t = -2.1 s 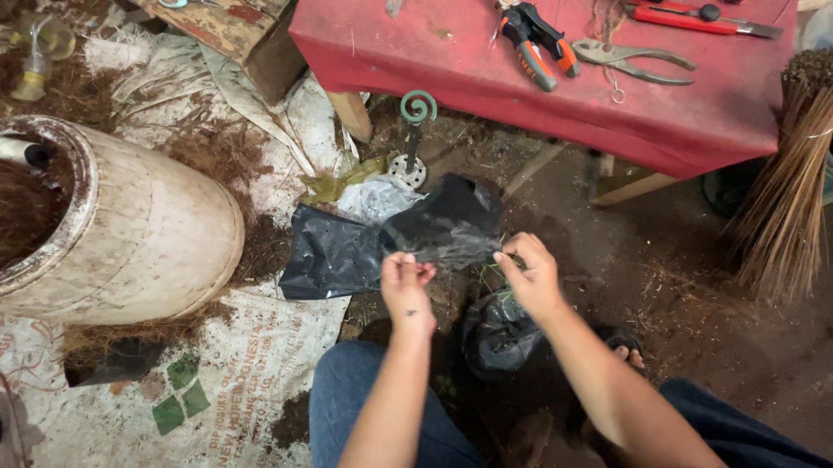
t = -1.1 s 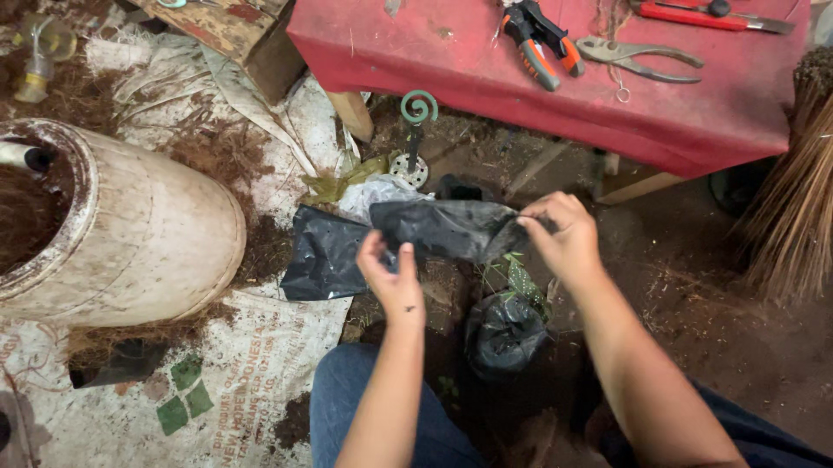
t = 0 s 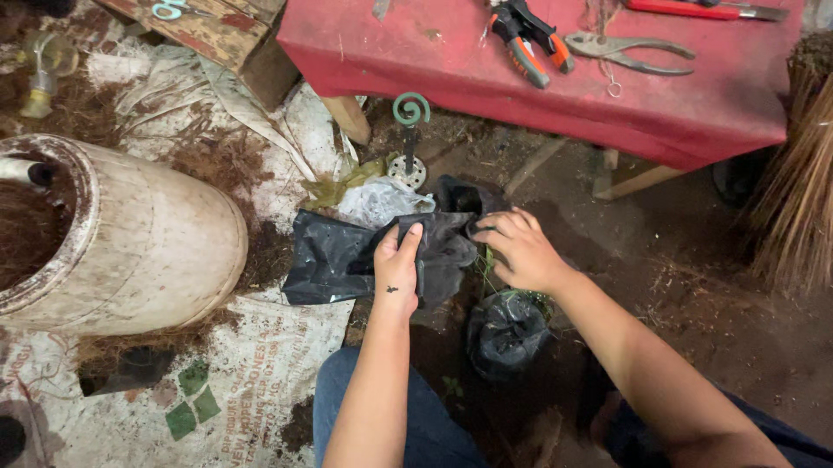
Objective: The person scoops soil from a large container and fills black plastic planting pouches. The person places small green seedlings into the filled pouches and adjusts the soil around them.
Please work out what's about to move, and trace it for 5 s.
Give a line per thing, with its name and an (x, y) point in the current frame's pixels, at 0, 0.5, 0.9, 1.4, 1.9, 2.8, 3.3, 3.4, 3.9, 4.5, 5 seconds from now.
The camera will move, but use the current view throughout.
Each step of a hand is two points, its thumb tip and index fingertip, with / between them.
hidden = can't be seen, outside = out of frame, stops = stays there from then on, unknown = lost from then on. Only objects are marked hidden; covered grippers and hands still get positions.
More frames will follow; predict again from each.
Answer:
black plastic planting pouch: (436, 254) (444, 256) (413, 267) (436, 269) (467, 242) (480, 241) (483, 254) (489, 266) (462, 236) (458, 229) (445, 228)
left hand: (418, 228)/(423, 221) (381, 229)/(386, 234) (384, 231)/(386, 247) (394, 227)/(400, 227) (387, 246)/(379, 259) (452, 233)/(452, 224) (466, 228)/(454, 223) (456, 230)/(447, 227) (379, 235)/(374, 235) (361, 237)/(357, 237) (354, 240)/(349, 236)
right hand: (499, 263)/(477, 235) (508, 238)/(508, 231) (514, 258)/(514, 252) (493, 261)/(491, 251) (524, 229)/(540, 219) (505, 225)/(512, 201) (475, 245)/(485, 206) (473, 247)/(483, 208) (557, 199)/(530, 219) (544, 202)/(553, 171) (522, 234)/(534, 226)

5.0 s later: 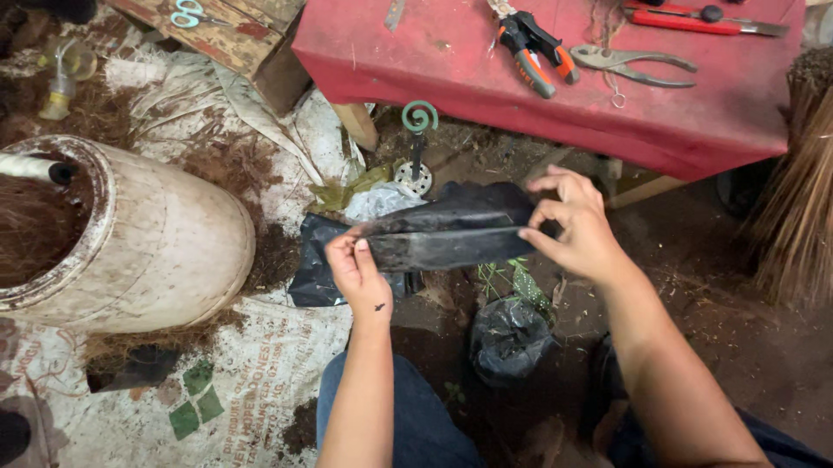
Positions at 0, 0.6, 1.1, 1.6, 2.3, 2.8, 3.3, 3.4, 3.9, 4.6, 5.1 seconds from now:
black plastic planting pouch: (449, 231) (448, 286) (470, 283) (432, 281) (346, 269) stops
black plastic planting pouch: (510, 341) (510, 341) (510, 341) (510, 341) (503, 354) (499, 297) (487, 300) (484, 302) (477, 311) (499, 321) (498, 321)
left hand: (359, 241)/(355, 238) (392, 249)/(388, 250) (383, 259)/(382, 266) (432, 272)/(429, 272) (377, 305)/(373, 310) (501, 336)/(475, 307) (454, 317)/(453, 316) (455, 315)/(454, 316) (430, 317)/(445, 318) (461, 325)/(465, 323) (480, 305)/(498, 305)
right hand: (526, 238)/(538, 230) (461, 299)/(476, 264) (512, 253)/(508, 236) (449, 281)/(436, 256) (521, 330)/(523, 315) (514, 272)/(511, 262) (530, 277)/(532, 282) (513, 306)/(520, 304) (491, 305)/(477, 282) (535, 292)/(519, 293) (492, 304)/(495, 296)

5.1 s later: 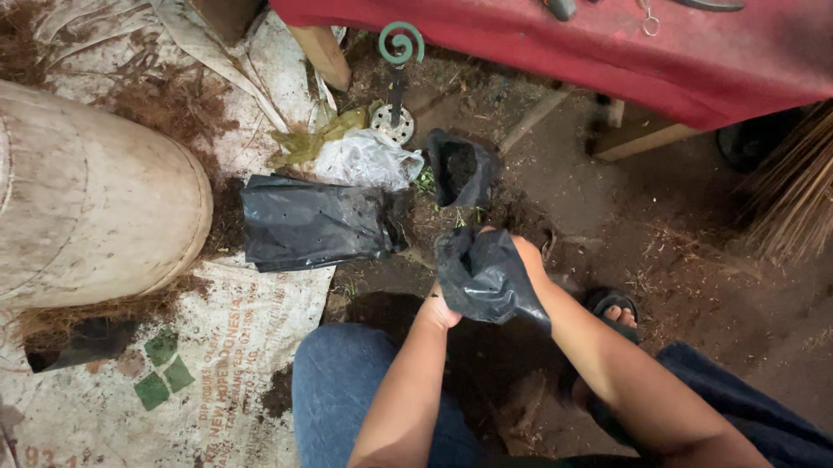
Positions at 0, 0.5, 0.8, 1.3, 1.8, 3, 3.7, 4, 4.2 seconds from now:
black plastic planting pouch: (488, 276) (494, 258) (485, 244) (463, 232) (451, 234) (470, 246) (506, 235) stops
black plastic planting pouch: (461, 169) (461, 169) (461, 169) (461, 169) (461, 169) (461, 169) (465, 166) (506, 158) (539, 121)
left hand: (466, 258)/(485, 257) (468, 249)/(477, 241) (426, 248)/(435, 242) (423, 255)/(432, 250) (421, 263)/(422, 261) (430, 216)/(426, 212) (458, 240)/(450, 214) (517, 199)/(504, 170) (548, 176)/(540, 172)
right hand: (481, 258)/(484, 249) (483, 238)/(483, 226) (514, 200)/(511, 198) (501, 216)/(529, 186) (461, 269)/(474, 256) (471, 316)/(481, 294) (507, 157)/(496, 151) (536, 162)/(517, 153) (573, 148)/(559, 133)

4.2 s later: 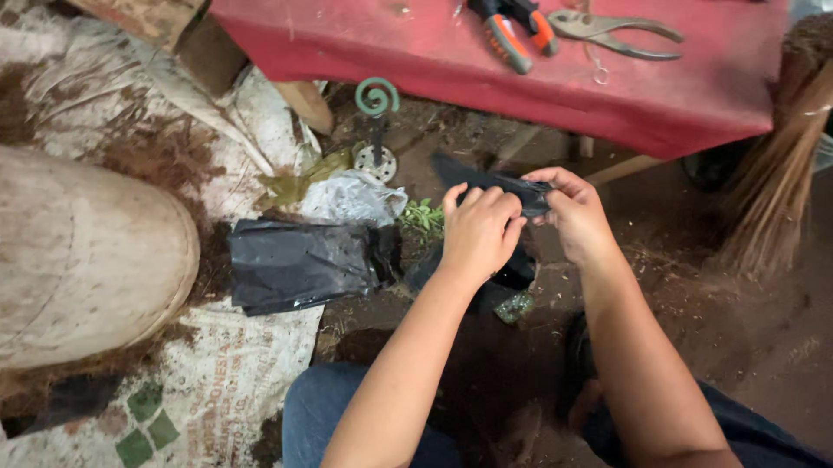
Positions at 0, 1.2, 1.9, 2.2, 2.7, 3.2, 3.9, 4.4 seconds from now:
black plastic planting pouch: (501, 279) (441, 285) (419, 307) (411, 305) (414, 308) (416, 302) (431, 309) (433, 345)
black plastic planting pouch: (497, 187) (501, 292) (423, 285) (423, 290) (429, 296) (438, 285) (468, 240) (443, 250)
left hand: (523, 221)/(514, 218) (465, 351)/(461, 354) (439, 338)/(440, 339) (436, 334)/(438, 333) (438, 338)/(438, 338) (441, 337)/(440, 337) (455, 334)/(448, 315) (456, 286)/(423, 263)
right hand: (546, 191)/(532, 178) (496, 252)/(499, 245) (432, 290)/(439, 246) (434, 295)/(437, 259) (452, 273)/(456, 268) (470, 254)/(473, 248) (534, 197)/(523, 197) (493, 226)/(471, 220)

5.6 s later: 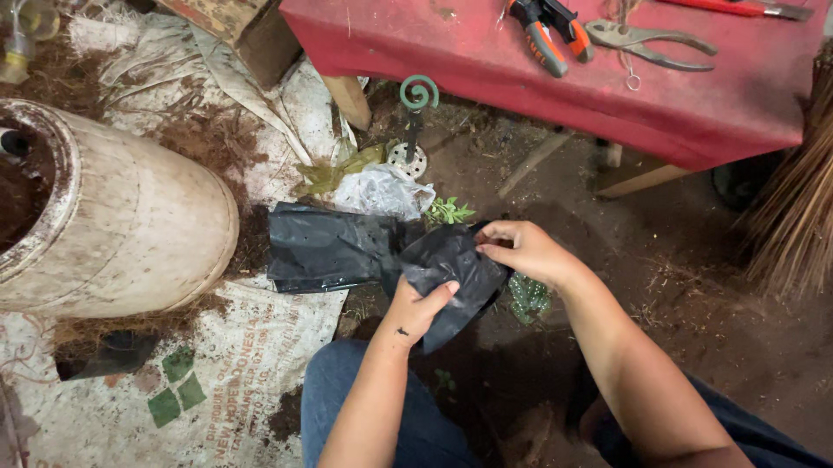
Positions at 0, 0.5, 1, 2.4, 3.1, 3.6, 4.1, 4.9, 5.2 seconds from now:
black plastic planting pouch: (453, 276) (453, 231) (469, 225) (487, 244) (466, 232) (475, 232) (472, 218) (453, 231) (441, 223)
left hand: (453, 287)/(454, 258) (415, 257)/(417, 250) (491, 264)/(469, 203) (468, 237)/(454, 231) (433, 237)/(426, 230) (419, 234)/(405, 228) (395, 232)/(390, 232) (400, 254)/(388, 239) (433, 256)/(422, 241)
right hand: (480, 252)/(474, 246) (508, 218)/(514, 221) (493, 228)/(507, 227) (516, 212)/(519, 209) (526, 192)/(519, 182) (512, 204)/(509, 207) (530, 206)/(537, 168) (492, 225)/(494, 207) (414, 269)/(392, 256)

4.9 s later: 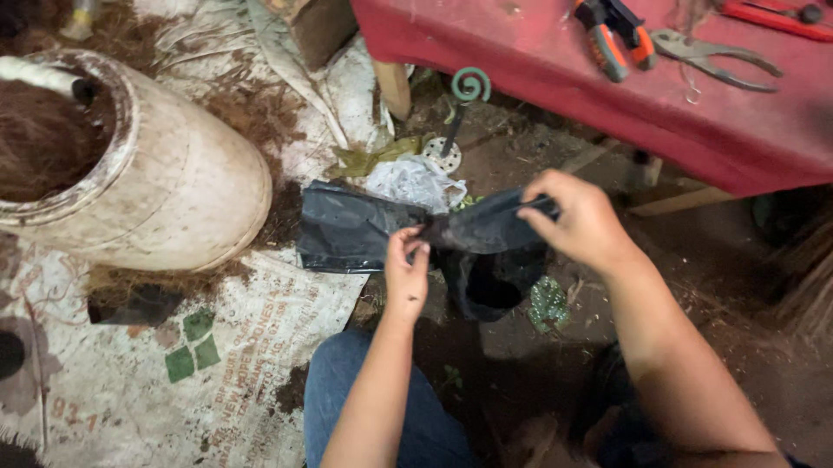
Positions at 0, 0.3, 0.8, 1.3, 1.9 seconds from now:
black plastic planting pouch: (484, 225) (474, 216) (377, 238) (397, 235) (313, 245)
stack of flat black plastic pouches: (354, 230) (354, 230) (354, 230) (376, 234) (317, 216)
left hand: (428, 243)/(417, 226) (460, 248)/(450, 233) (365, 257)/(357, 295) (379, 240)/(394, 247) (311, 266)/(321, 250)
right hand: (526, 221)/(530, 204) (444, 255)/(425, 239) (521, 246)/(516, 215) (584, 286)/(569, 265) (521, 275)/(516, 245)

